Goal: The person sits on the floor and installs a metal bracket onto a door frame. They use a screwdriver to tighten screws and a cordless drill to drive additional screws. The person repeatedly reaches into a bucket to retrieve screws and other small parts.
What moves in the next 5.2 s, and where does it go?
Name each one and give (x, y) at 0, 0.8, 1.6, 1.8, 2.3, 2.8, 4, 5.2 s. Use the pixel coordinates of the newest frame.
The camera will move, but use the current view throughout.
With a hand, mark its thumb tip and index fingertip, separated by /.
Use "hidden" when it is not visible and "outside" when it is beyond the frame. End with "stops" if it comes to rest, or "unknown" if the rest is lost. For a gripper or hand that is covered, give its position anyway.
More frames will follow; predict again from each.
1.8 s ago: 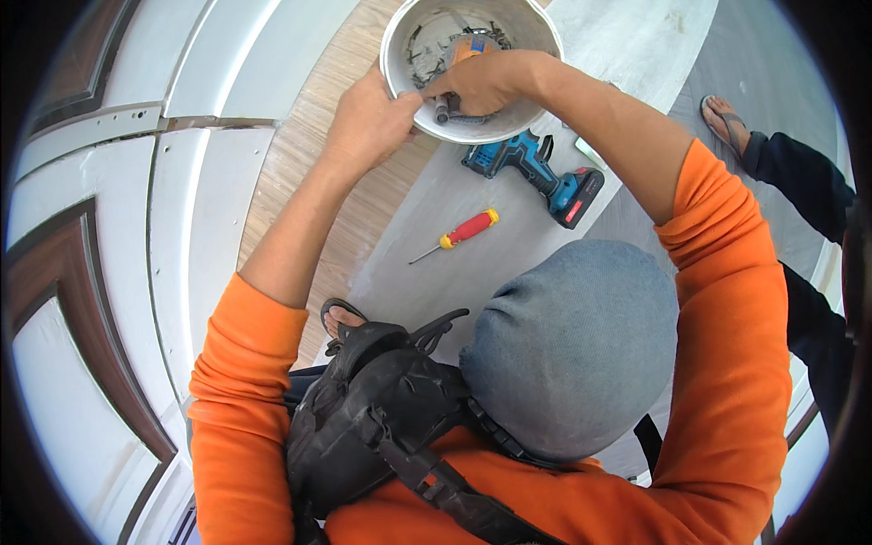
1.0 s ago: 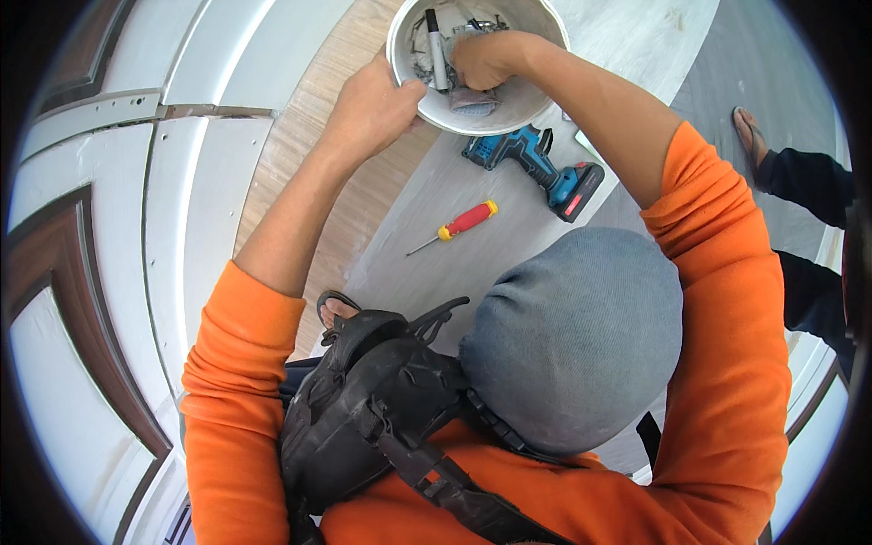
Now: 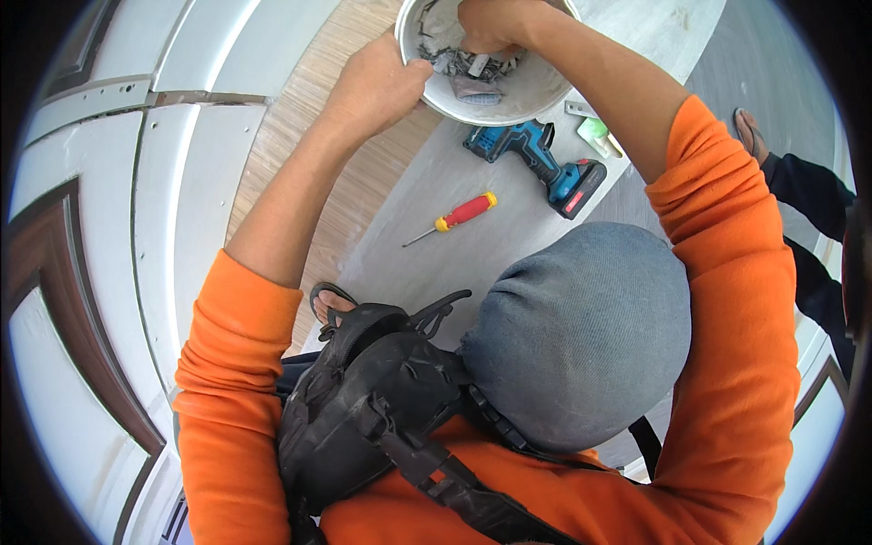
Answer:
white plastic bucket: (488, 45) (494, 43) (504, 44) (503, 40) (495, 33) (458, 12) stops
small metal screw: hidden hidden hidden hidden hidden outside hidden (155, 68)
left hand: (422, 67)/(416, 58) (428, 63)/(422, 57) (435, 63)/(428, 56) (431, 63)/(426, 56) (431, 54)/(425, 47) outside (225, 17)/(265, 15) (145, 71)/(162, 57)
right hand: (495, 42)/(499, 36) (522, 51)/(514, 40) (464, 52)/(465, 43) (463, 57)/(460, 53) (463, 28)/(472, 30) outside/(504, 1) (235, 33)/(264, 29) (152, 74)/(167, 62)

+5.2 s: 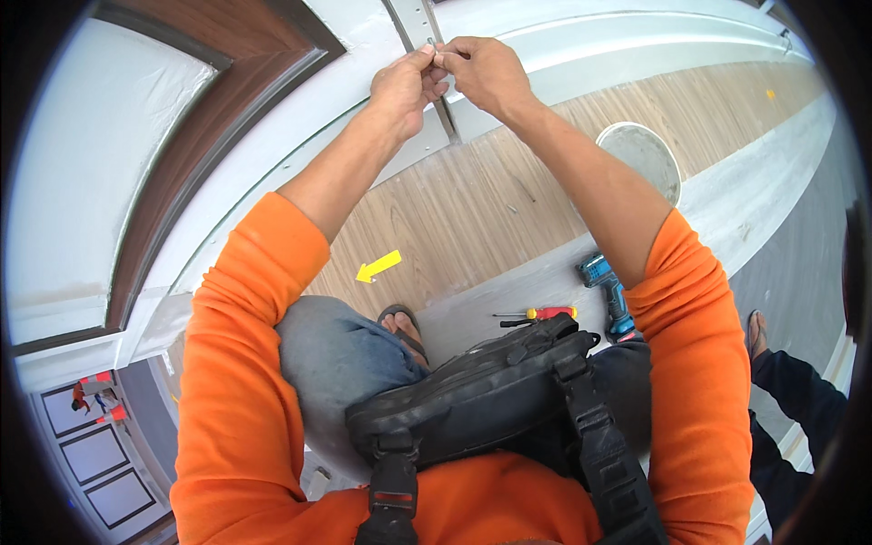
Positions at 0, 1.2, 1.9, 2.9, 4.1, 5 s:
white plastic bucket: (635, 170) (635, 170) (635, 170) (635, 170) (635, 170) (638, 228)
blue cordless drill: (608, 292) (608, 292) (615, 271) (649, 212) (541, 247) (627, 345)
left hand: (429, 46)/(443, 50) (492, 125)/(493, 129) (533, 147)/(524, 146) (430, 48)/(440, 51) (429, 53)/(440, 58) (598, 252)/(567, 270)
right hand: (437, 57)/(441, 57) (611, 78)/(609, 73) (603, 300)/(635, 267) (624, 223)/(637, 180) (544, 243)/(537, 205) (633, 361)/(636, 327)

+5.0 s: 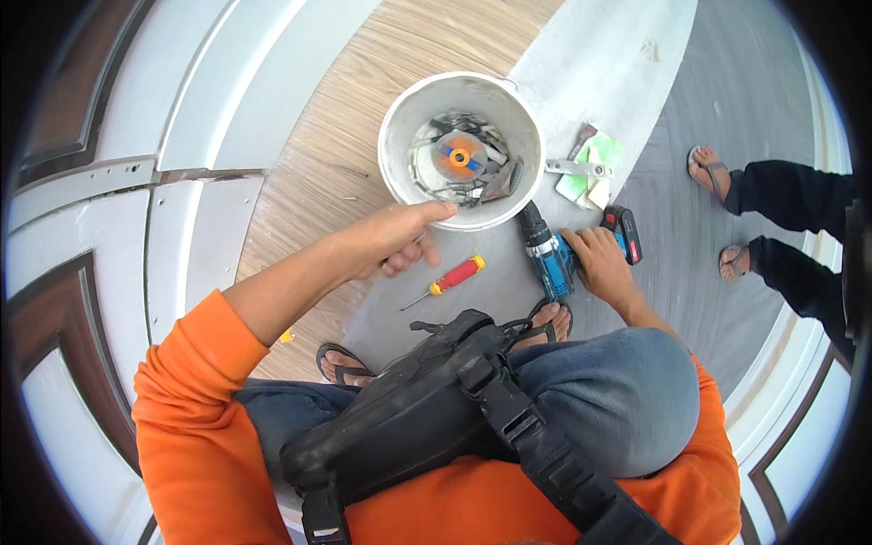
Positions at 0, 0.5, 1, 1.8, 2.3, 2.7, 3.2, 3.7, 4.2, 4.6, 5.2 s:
white plastic bucket: (461, 151) (486, 200) (480, 203) (479, 203) (475, 203) (474, 204) (467, 201) (481, 200) stops
blue cordless drill: (568, 253) (557, 271) stops
round orange and blue case: (459, 157) (459, 157) (465, 183) (472, 224) (470, 224) (468, 219) (468, 219) (468, 219) (500, 210) (480, 212) hidden
small clear plastic bag: (499, 183) (499, 183) (499, 183) (499, 183) (499, 183) (499, 183) (492, 225) (491, 193) (450, 190) stops
left hand: (446, 198)/(422, 240) (474, 248)/(455, 288) (476, 241)/(468, 282) (476, 238)/(465, 284) (478, 238)/(467, 283) (478, 241)/(464, 285) (478, 241)/(465, 286) (440, 197)/(413, 227) (465, 240)/(470, 270) stops
right hand: (587, 265)/(567, 231) (483, 187)/(482, 164) (496, 237)/(501, 232) (483, 218)/(468, 177) (504, 224)/(492, 196) (487, 200)/(477, 173) (519, 201)/(498, 192) (539, 216)/(528, 198) (482, 207)/(469, 184) (488, 209)/(491, 175) (470, 216)/(477, 207)

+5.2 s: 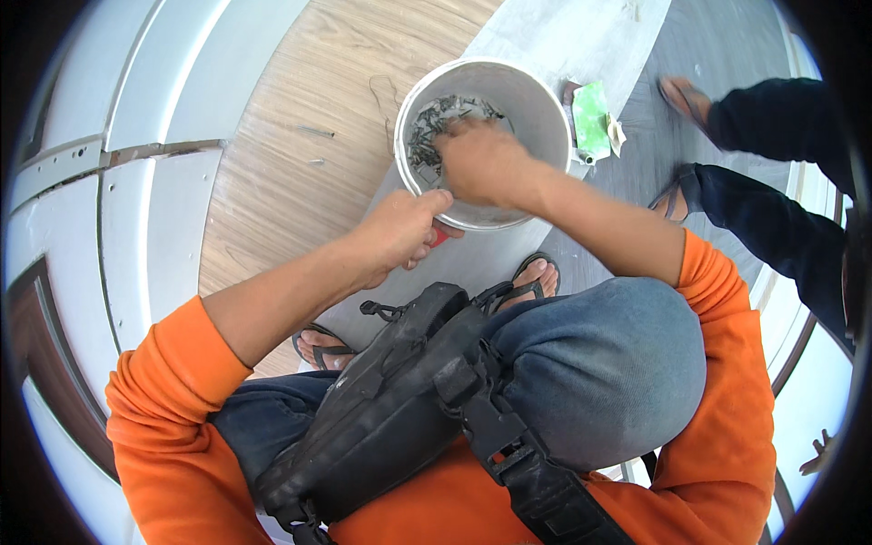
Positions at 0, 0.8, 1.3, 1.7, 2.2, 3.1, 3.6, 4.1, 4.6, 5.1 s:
white plastic bucket: (482, 144) (485, 142) (487, 145) (463, 158) stops
small clear plastic bag: (427, 147) (427, 147) (425, 160) (422, 177) hidden hidden hidden hidden hidden hidden
left hand: (448, 198)/(451, 233) (450, 200)/(438, 223) (462, 214)/(447, 239) (436, 260)/(435, 267) (342, 267)/(343, 258) (283, 161)/(294, 168) (231, 177)/(244, 142) (263, 201)/(280, 186) (269, 163)/(286, 145) outside/(371, 38)
right hand: (452, 174)/(458, 164) (457, 149)/(458, 126) (431, 185)/(416, 167) (456, 163)/(429, 143) (328, 322)/(283, 300) (250, 274)/(192, 269) (361, 181)/(361, 164) (231, 184)/(105, 267) unknown

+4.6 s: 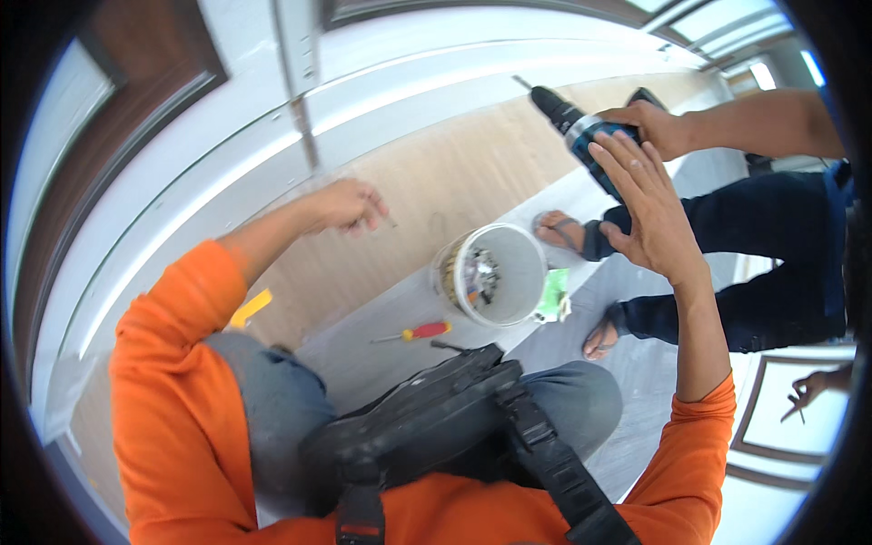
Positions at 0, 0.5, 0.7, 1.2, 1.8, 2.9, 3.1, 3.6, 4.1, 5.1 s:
blue cordless drill: (601, 139) (633, 171) (615, 177) (473, 219) (461, 224) (395, 236) (364, 230) (414, 206) (411, 202) (414, 199)
left hand: (370, 220)/(382, 217) (517, 179)/(499, 205) (584, 111)/(570, 147) (489, 54)/(485, 80) (368, 112)/(375, 108) (295, 106)/(310, 111) (279, 115)/(298, 117) (324, 88)/(349, 91) (320, 81)/(347, 84) (380, 127)/(384, 156)
right hand: (623, 220)/(597, 148) (656, 205)/(640, 161) (637, 208)/(626, 159) (495, 234)/(514, 135) (460, 219)/(461, 169) (405, 238)/(405, 208) (387, 230)/(381, 203) (426, 202)/(414, 171) (420, 197)/(411, 161) (429, 191)/(413, 162)

